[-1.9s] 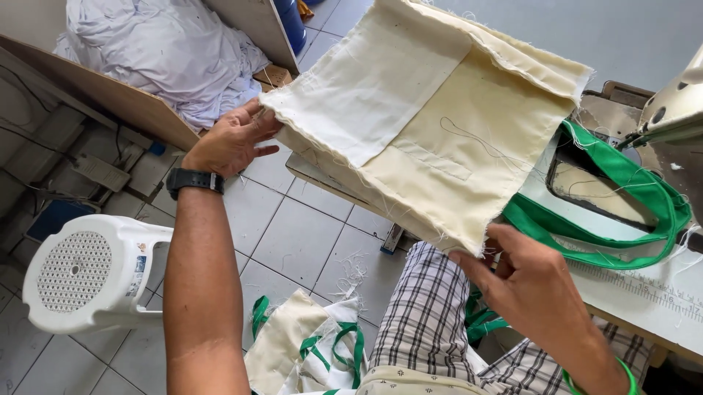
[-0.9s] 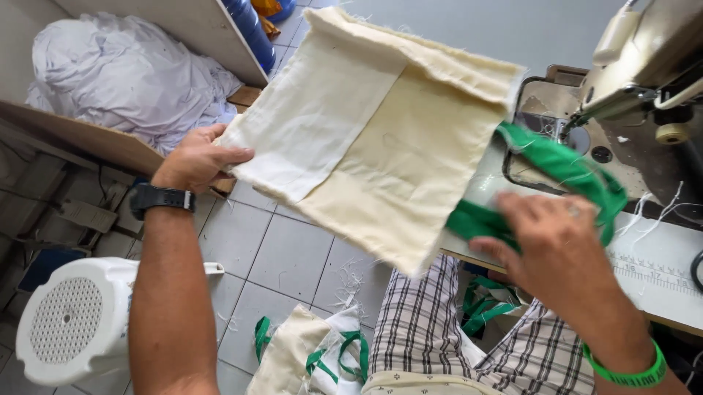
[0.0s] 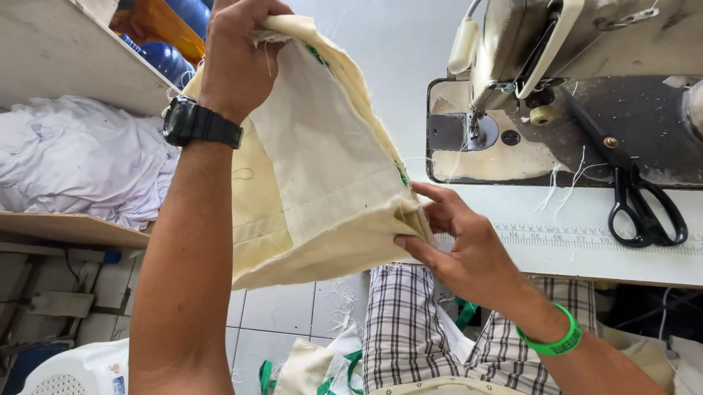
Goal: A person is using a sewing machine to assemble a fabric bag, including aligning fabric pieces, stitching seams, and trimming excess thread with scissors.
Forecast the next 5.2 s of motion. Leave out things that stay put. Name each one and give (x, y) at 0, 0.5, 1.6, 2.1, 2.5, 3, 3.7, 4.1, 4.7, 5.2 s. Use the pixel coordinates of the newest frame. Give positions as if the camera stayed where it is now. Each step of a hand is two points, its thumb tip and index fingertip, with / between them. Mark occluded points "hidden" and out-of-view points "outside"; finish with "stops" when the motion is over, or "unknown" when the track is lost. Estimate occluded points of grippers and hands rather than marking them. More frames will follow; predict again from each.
cream and white fabric bag with green handles: (302, 176) (279, 170) outside (269, 316) (132, 380) (170, 368) outside (354, 393) (203, 334) (324, 197)
left hand: (270, 42)/(290, 17) (376, 297)/(347, 189) outside (42, 332)/(45, 315) outside outside outside outside (72, 226)/(44, 241) (412, 89)/(398, 79)
right hand: (400, 248)/(418, 182) (369, 268)/(361, 192) (304, 330)/(288, 330) (411, 203)/(380, 176) (378, 373)/(375, 307) (374, 307)/(352, 276) (489, 356)/(457, 332) (508, 318)/(476, 285) (350, 323)/(344, 311) (426, 221)/(433, 198)

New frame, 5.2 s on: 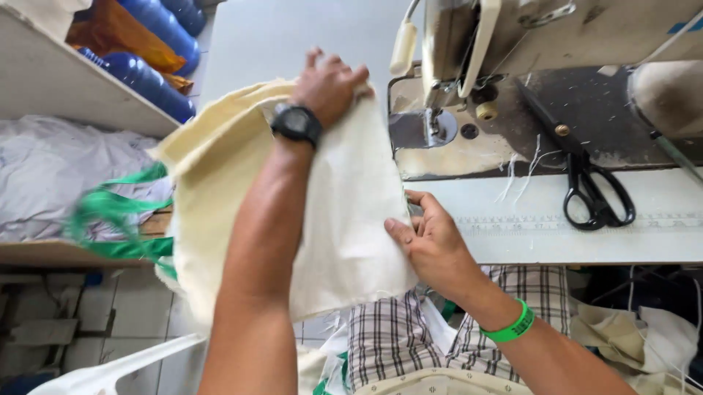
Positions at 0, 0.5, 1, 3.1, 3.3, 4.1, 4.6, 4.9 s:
cream and white fabric bag with green handles: (291, 203) (282, 195) (288, 203) (316, 152) (311, 148) (311, 142) (312, 140) (320, 142)
left hand: (373, 89)/(359, 80) (374, 156)/(374, 153) (385, 148)/(395, 139) (454, 152)/(446, 98) (456, 147)/(450, 88) (450, 147)/(442, 84) (453, 150)/(441, 98) (445, 200)/(425, 137)
right hand: (389, 220)/(398, 197) (391, 217)/(401, 195) (404, 200)/(410, 192) (523, 164)/(526, 139) (641, 148)/(683, 129) unknown

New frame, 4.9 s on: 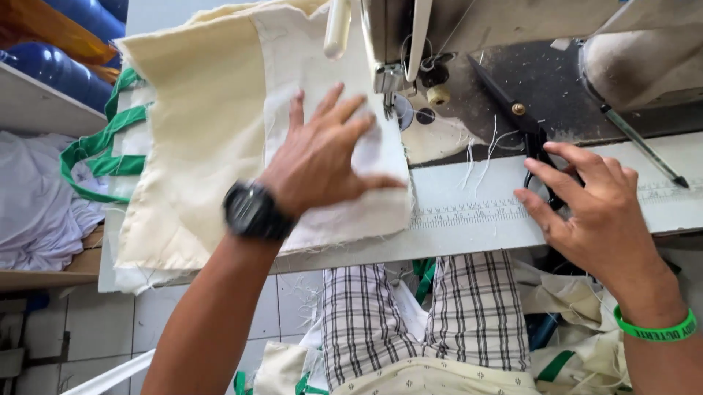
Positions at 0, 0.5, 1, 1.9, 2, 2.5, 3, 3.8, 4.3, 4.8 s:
cream and white fabric bag with green handles: (258, 137) (262, 136) (246, 136) (226, 118) (233, 122) (261, 138) (279, 158) (275, 124) (269, 123) (279, 175)
left hand: (402, 192)/(377, 124) (349, 171)/(345, 176) (330, 196)/(314, 193) (351, 184)/(348, 209) (347, 189)/(340, 206) (304, 198)/(301, 175) (365, 235)/(337, 242) (363, 309)/(334, 312) (340, 373)/(313, 372) unknown
right hand: (523, 194)/(534, 160) (430, 242)/(433, 215) (332, 209)/(329, 198) (307, 149)/(303, 144) (312, 155)/(310, 153) (371, 227)/(361, 219) (410, 218)/(400, 219) (397, 167)/(399, 163) (389, 202)/(389, 202) (419, 227)/(418, 231)

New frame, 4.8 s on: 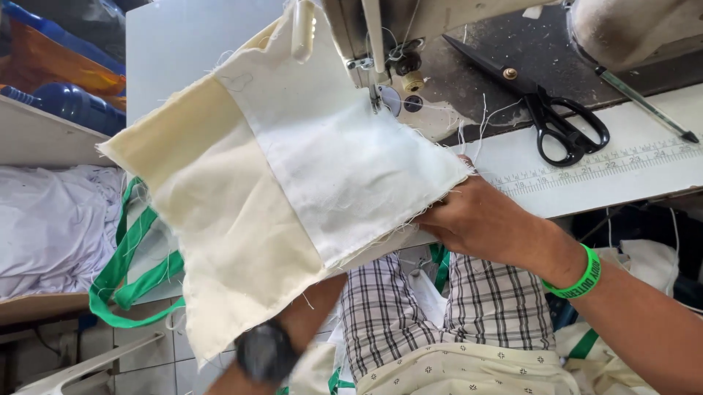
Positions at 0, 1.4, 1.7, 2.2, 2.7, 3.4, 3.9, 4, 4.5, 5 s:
cream and white fabric bag with green handles: (275, 187) (267, 178) (265, 178) (271, 175) (269, 178) (267, 178) (270, 176) stops

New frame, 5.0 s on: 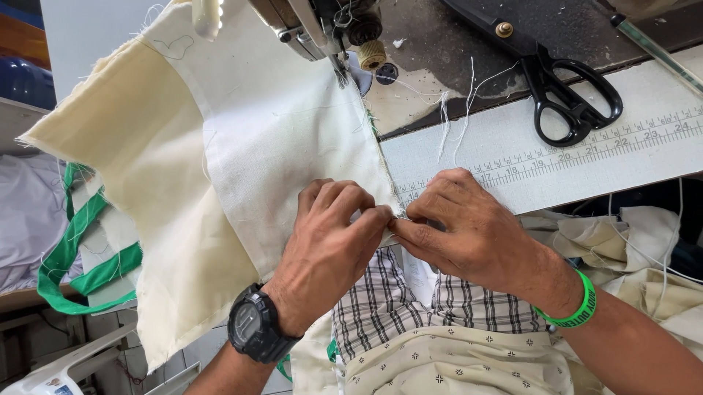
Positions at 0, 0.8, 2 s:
green ballpoint pen: (659, 55) (659, 55) (456, 170)
left hand: (388, 222)/(386, 215) (377, 223)/(383, 221) (366, 229)/(378, 221)
right hand: (394, 226)/(401, 224) (394, 226)/(399, 226) (470, 221)/(481, 137)

